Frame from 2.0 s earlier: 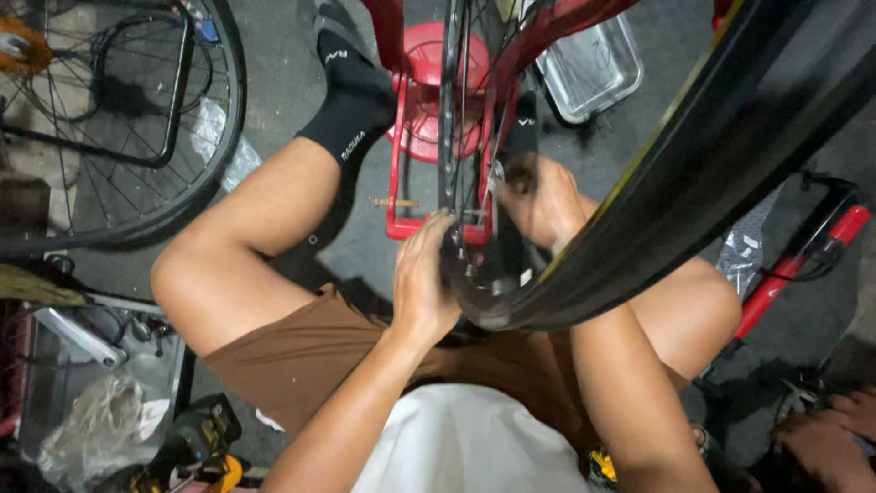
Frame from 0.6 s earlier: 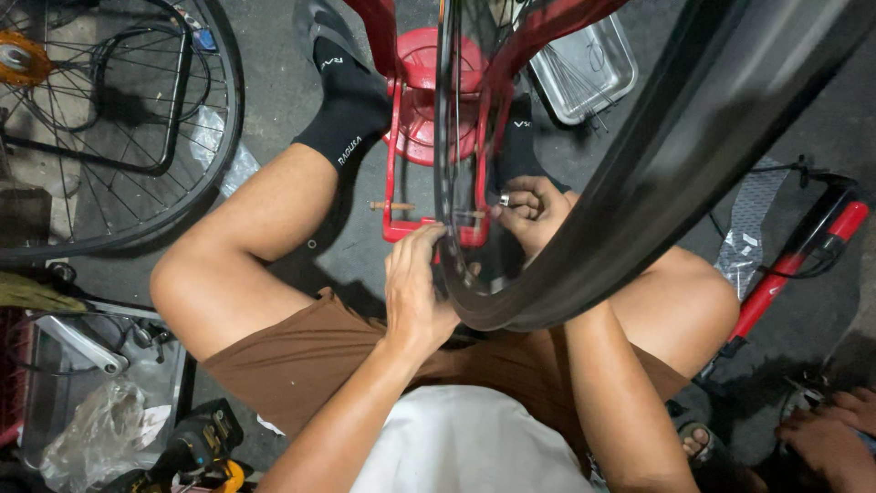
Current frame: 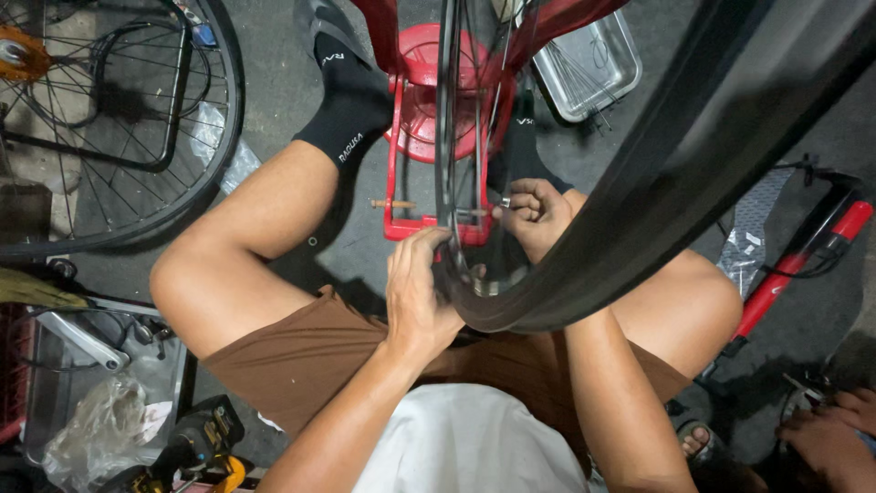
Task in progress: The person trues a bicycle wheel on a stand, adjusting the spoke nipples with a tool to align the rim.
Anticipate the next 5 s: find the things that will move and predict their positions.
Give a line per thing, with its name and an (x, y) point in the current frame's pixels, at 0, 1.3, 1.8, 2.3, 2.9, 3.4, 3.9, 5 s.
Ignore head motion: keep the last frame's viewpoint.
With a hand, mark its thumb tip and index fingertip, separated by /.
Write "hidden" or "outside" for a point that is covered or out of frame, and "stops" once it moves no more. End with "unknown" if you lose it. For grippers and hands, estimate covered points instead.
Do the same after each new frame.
small round silver spoke wrench: (505, 203) (503, 204) (503, 204) (510, 201) (508, 203) (506, 202) (479, 208) (447, 204)
left hand: (480, 271)/(445, 231) (483, 268)/(449, 236) (461, 246)/(449, 228) (473, 320)/(445, 262) (457, 318)/(463, 283) (440, 294)/(446, 258) (472, 281)/(433, 217) (460, 254)/(425, 208)
right hand: (496, 210)/(508, 188) (498, 214)/(507, 193) (510, 214)/(513, 196) (504, 212)/(514, 191) (503, 211)/(517, 192) (501, 217)/(512, 193) (479, 218)/(478, 194) (441, 222)/(457, 208)

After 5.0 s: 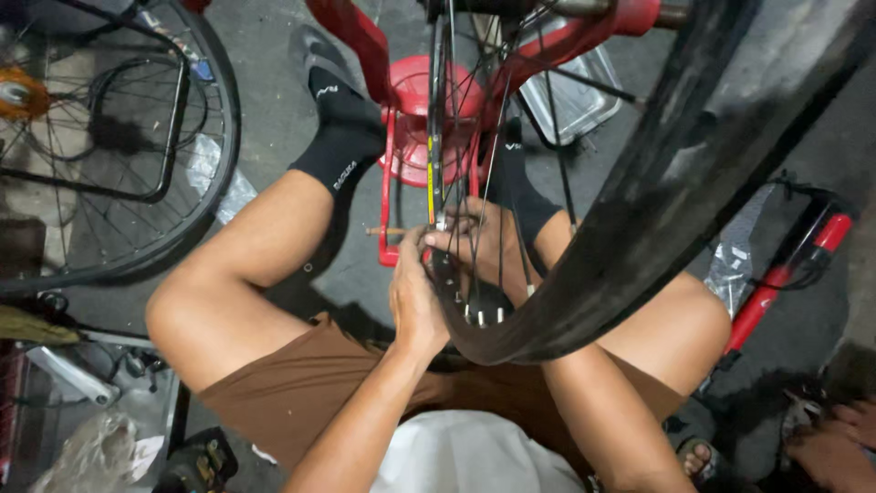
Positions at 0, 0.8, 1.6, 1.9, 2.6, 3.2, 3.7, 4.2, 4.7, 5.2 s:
small round silver spoke wrench: (442, 223) (445, 237) (444, 228) (465, 232) (504, 235) (500, 242) (505, 244) (503, 251) stops
left hand: (456, 271)/(421, 227) (469, 288)/(423, 217) (472, 283)/(426, 233) (480, 301)/(434, 235) (465, 310)/(443, 261) (481, 314)/(455, 282) (455, 278)/(436, 235) (458, 305)/(443, 260) (473, 302)/(449, 268) (476, 315)/(449, 283)
right hand: (438, 241)/(452, 226) (449, 248)/(432, 234) (447, 225)/(442, 234) (469, 226)/(476, 216) (500, 246)/(511, 248) (492, 253)/(506, 254) (499, 258)/(511, 252) (500, 259)/(509, 254) (497, 260)/(506, 257) (493, 264)/(505, 257)

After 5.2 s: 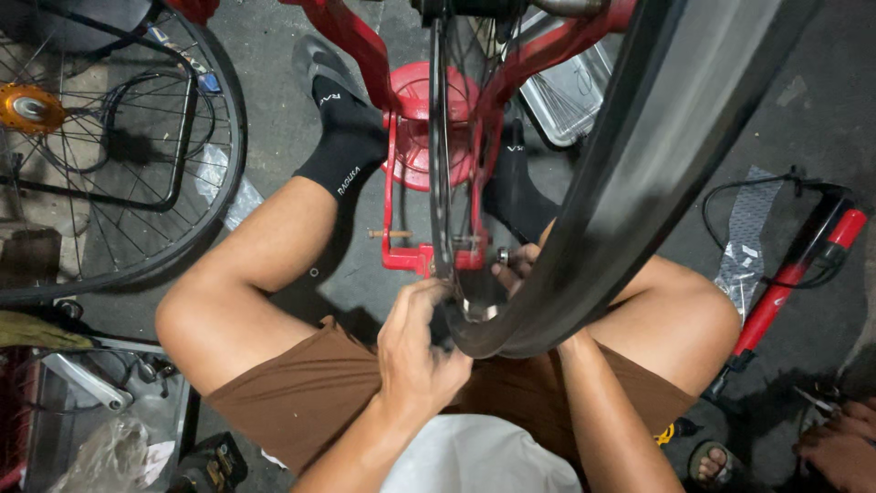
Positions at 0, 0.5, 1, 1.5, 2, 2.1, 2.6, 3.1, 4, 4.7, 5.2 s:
left hand: (475, 318)/(447, 286) (479, 343)/(454, 308) (448, 313)/(442, 265) (460, 316)/(445, 284) (470, 332)/(448, 298) (469, 319)/(449, 283) (474, 309)/(442, 273) (473, 307)/(442, 271) (469, 300)/(439, 259) (473, 311)/(446, 280) (476, 314)/(445, 280)

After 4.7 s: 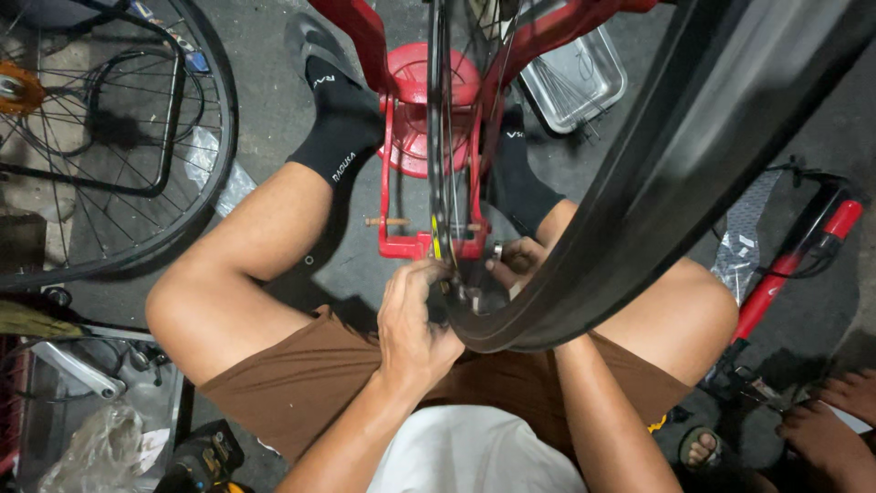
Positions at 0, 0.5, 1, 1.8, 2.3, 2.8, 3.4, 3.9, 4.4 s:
small round silver spoke wrench: (497, 251) (495, 252) (496, 253) (496, 251) (493, 250) (493, 250) (493, 230) (449, 208) (439, 211)
left hand: (470, 303)/(443, 272) (473, 306)/(442, 272) (463, 292)/(438, 254) (457, 299)/(438, 263) (460, 307)/(447, 276) (454, 301)/(441, 269) (463, 281)/(431, 243) (458, 264)/(434, 213) (460, 266)/(415, 208)
right hand: (489, 262)/(497, 256) (490, 265)/(499, 257) (487, 265)/(499, 262) (489, 263)/(499, 258) (484, 263)/(496, 258) (484, 263)/(496, 256) (484, 242)/(485, 219) (448, 215)/(449, 197) (434, 222)/(437, 209)

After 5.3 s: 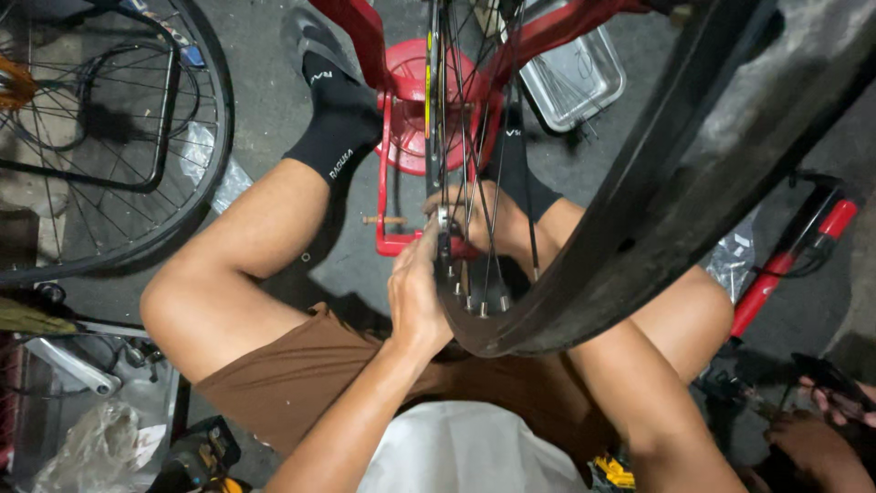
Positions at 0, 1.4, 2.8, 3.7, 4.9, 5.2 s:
small round silver spoke wrench: (445, 216) (476, 200) (444, 208) (443, 227) (489, 202) (490, 209)
left hand: (464, 277)/(432, 220) (464, 261)/(440, 212) (458, 263)/(429, 218) (464, 278)/(439, 217) (476, 307)/(451, 273) (459, 273)/(430, 229)
right hand: (447, 209)/(433, 209) (472, 220)/(474, 194) (437, 222)/(448, 203) (450, 231)/(434, 220) (505, 209)/(511, 197) (496, 222)/(506, 217)

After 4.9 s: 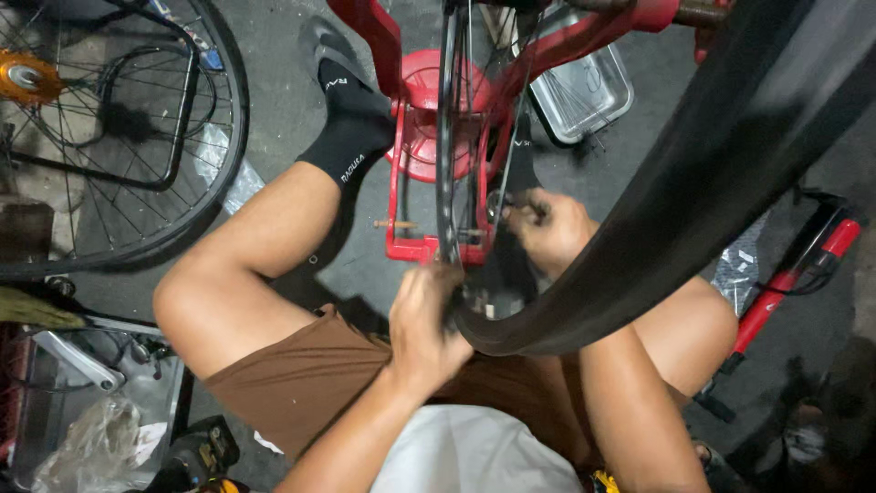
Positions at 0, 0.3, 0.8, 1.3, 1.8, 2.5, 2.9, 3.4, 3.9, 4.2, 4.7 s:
small round silver spoke wrench: (497, 205) (498, 212) (515, 229) (513, 235) (514, 235) (512, 239) (511, 239) (518, 240) (524, 239) stops
left hand: (482, 309)/(459, 274) (466, 274)/(439, 229) (477, 301)/(446, 249) (498, 318)/(453, 283) (450, 287)/(426, 240) (463, 301)/(443, 256) (477, 305)/(451, 277) (483, 315)/(457, 293) (487, 316)/(460, 296) (494, 318)/(462, 297) (477, 322)/(462, 285)
right hand: (513, 213)/(519, 201) (503, 225)/(513, 220) (510, 239)/(524, 234) (506, 245)/(517, 246) (506, 248)/(518, 246) (505, 247)/(514, 248) (502, 246)/(512, 247) (509, 247)/(518, 248) (516, 248)/(525, 247) (522, 245)/(533, 246) (521, 245)/(532, 245)

